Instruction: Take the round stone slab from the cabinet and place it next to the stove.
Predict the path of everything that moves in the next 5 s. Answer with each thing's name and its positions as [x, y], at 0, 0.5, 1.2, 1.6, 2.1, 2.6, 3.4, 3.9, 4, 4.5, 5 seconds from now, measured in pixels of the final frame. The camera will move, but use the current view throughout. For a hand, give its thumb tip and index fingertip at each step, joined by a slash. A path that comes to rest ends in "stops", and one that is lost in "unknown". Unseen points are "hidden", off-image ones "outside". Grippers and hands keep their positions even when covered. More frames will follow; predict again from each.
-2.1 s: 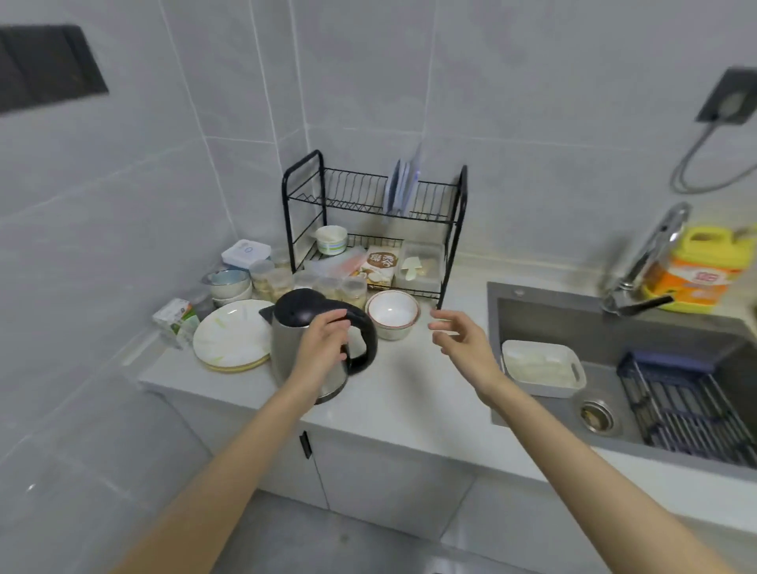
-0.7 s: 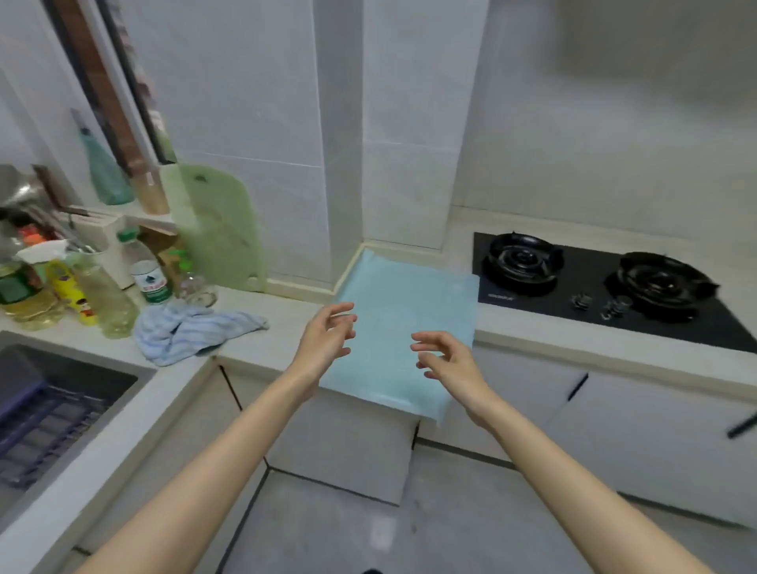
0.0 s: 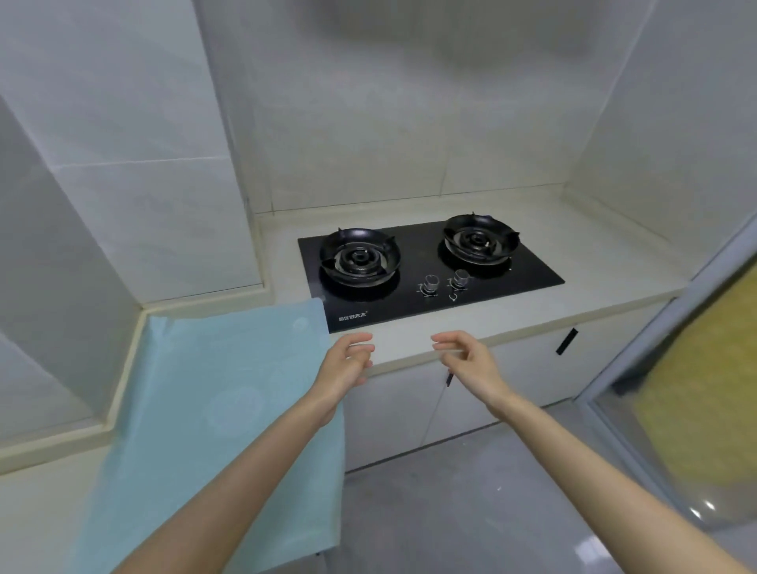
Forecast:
white left-hinged cabinet door with black handle: [388, 414] [388, 414] [388, 414] [382, 411] [361, 459] [317, 522] [248, 528] stops
left hand: [366, 347]/[373, 335] [431, 346]/[436, 342] [475, 364]/[457, 358] [483, 386]/[464, 369] [484, 521]/[468, 494] outside [400, 556]/[392, 555] [372, 489]/[366, 485] [368, 483]/[361, 480] [365, 465]/[358, 462] [365, 465]/[362, 463]
right hand: [445, 357]/[431, 340] [472, 326]/[456, 315] [493, 342]/[464, 327] [501, 352]/[471, 334] [484, 454]/[450, 458] [448, 521]/[413, 536] [443, 465]/[422, 465] [406, 456]/[391, 449] [402, 455]/[387, 443] [393, 446]/[382, 431] [389, 442]/[379, 432]

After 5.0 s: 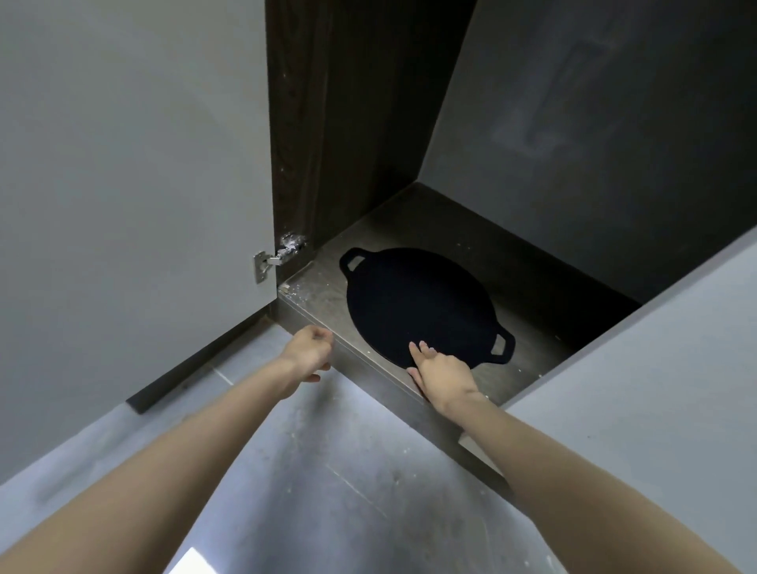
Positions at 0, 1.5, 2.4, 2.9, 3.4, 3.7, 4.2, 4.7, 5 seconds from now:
round black stone slab with two handles: [421, 308] [378, 333] [237, 369] hidden hidden hidden hidden hidden hidden
left hand: [331, 333]/[331, 332] [296, 370]/[301, 355] unknown
right hand: [412, 366]/[412, 337] [428, 396]/[377, 369] unknown

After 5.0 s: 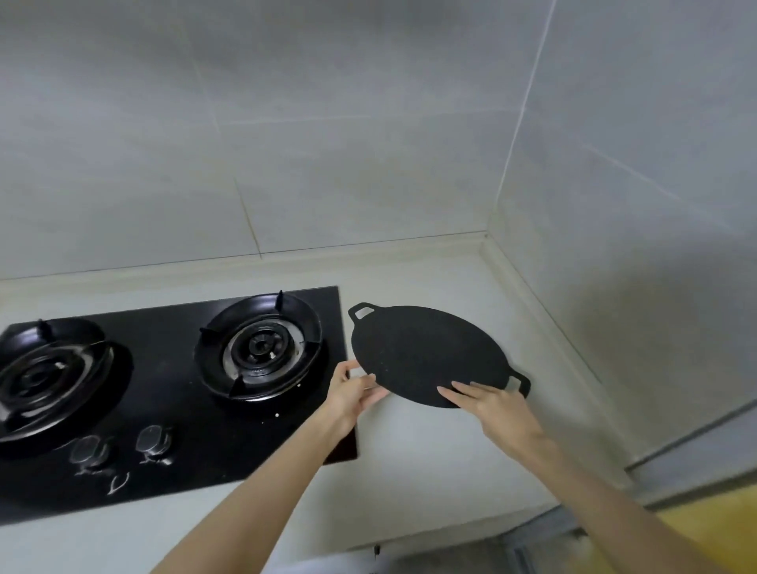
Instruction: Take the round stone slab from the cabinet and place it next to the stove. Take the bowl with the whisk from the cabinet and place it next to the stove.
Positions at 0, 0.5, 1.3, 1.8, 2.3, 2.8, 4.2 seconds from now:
round black stone slab with two handles: [431, 355] [412, 317] [416, 304] [410, 307] stops
left hand: [374, 383]/[368, 365] [376, 352]/[369, 342] [383, 333]/[385, 331] [231, 409]/[229, 393] outside unknown
right hand: [494, 416]/[441, 387] [492, 386]/[448, 360] [459, 324]/[427, 317] [322, 366]/[293, 365] outside outside outside

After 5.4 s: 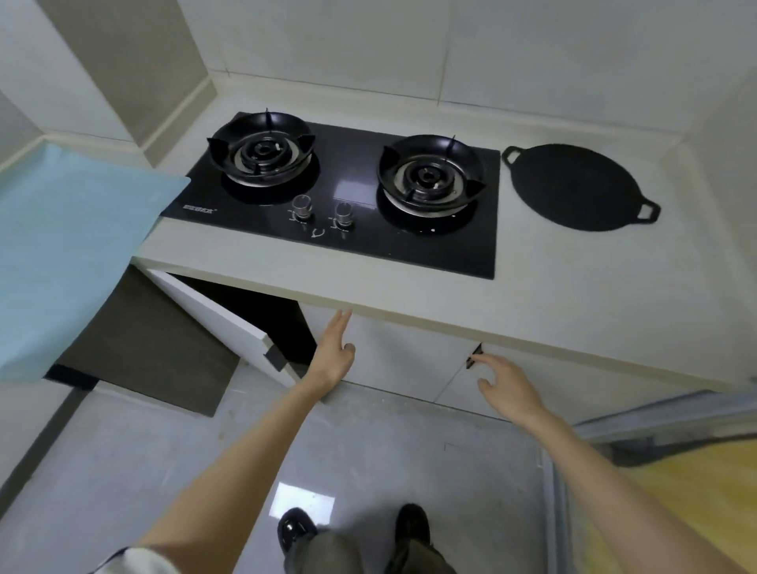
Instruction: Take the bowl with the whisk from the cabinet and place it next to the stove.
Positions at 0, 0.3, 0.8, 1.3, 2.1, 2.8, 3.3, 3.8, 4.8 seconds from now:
white right-hinged cabinet door with black handle: [562, 388] [562, 388] [594, 359] [595, 441] [644, 517] [622, 485] [608, 447] stops
left hand: [348, 345]/[349, 307] [420, 341]/[440, 300] [421, 347]/[447, 309] [440, 410]/[460, 368] [567, 552]/[594, 514] [639, 567]/[651, 529] [555, 499]/[560, 477] [472, 434]/[473, 421] [465, 390]/[463, 386]
right hand: [482, 382]/[471, 357] [502, 384]/[500, 363] [478, 378]/[483, 349] [499, 481]/[502, 456] outside outside outside [536, 449]/[531, 444] [484, 389]/[486, 378]

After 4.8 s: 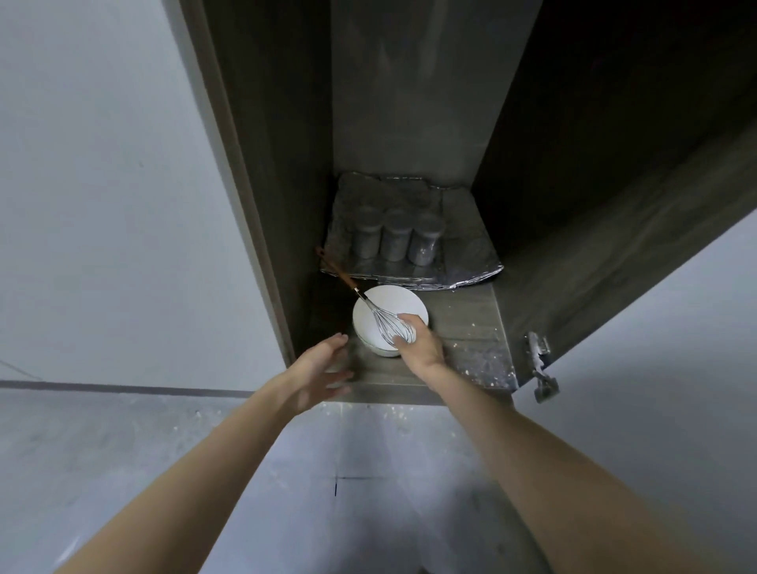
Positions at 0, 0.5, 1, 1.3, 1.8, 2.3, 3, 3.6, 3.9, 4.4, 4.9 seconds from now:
white bowl with orange-handled whisk: [390, 320] [390, 319] [395, 328] [412, 356] [596, 378] hidden hidden hidden outside outside outside
left hand: [347, 339]/[347, 337] [365, 317]/[361, 311] [366, 344]/[363, 316] [380, 382]/[372, 347] [542, 535]/[447, 366] unknown
right hand: [395, 338]/[395, 318] [392, 336]/[398, 328] [398, 349]/[403, 347] [427, 381]/[435, 381] [669, 438]/[659, 448] unknown

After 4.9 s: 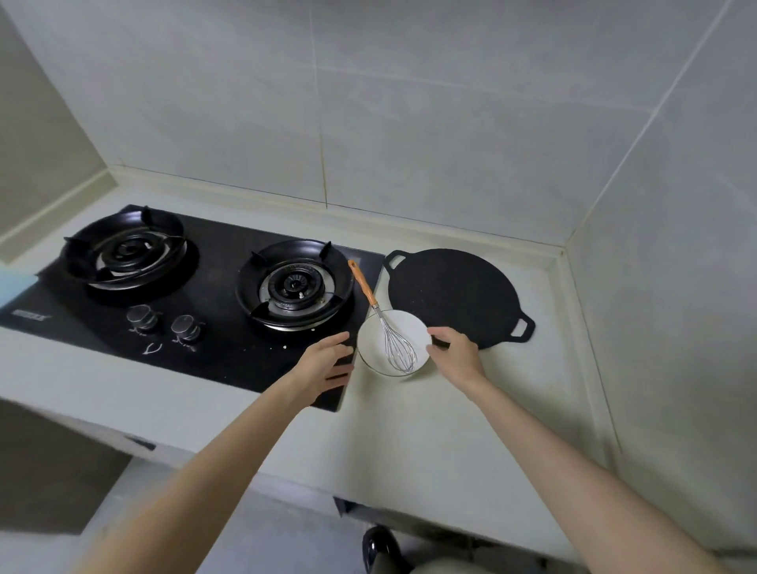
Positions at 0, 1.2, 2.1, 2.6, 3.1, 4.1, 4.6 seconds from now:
left hand: [349, 353]/[349, 336] outside outside outside [259, 536]/[275, 477] [215, 516]/[238, 473] outside
right hand: [432, 349]/[427, 332] outside outside outside outside [288, 547]/[291, 520] [45, 538]/[41, 525]

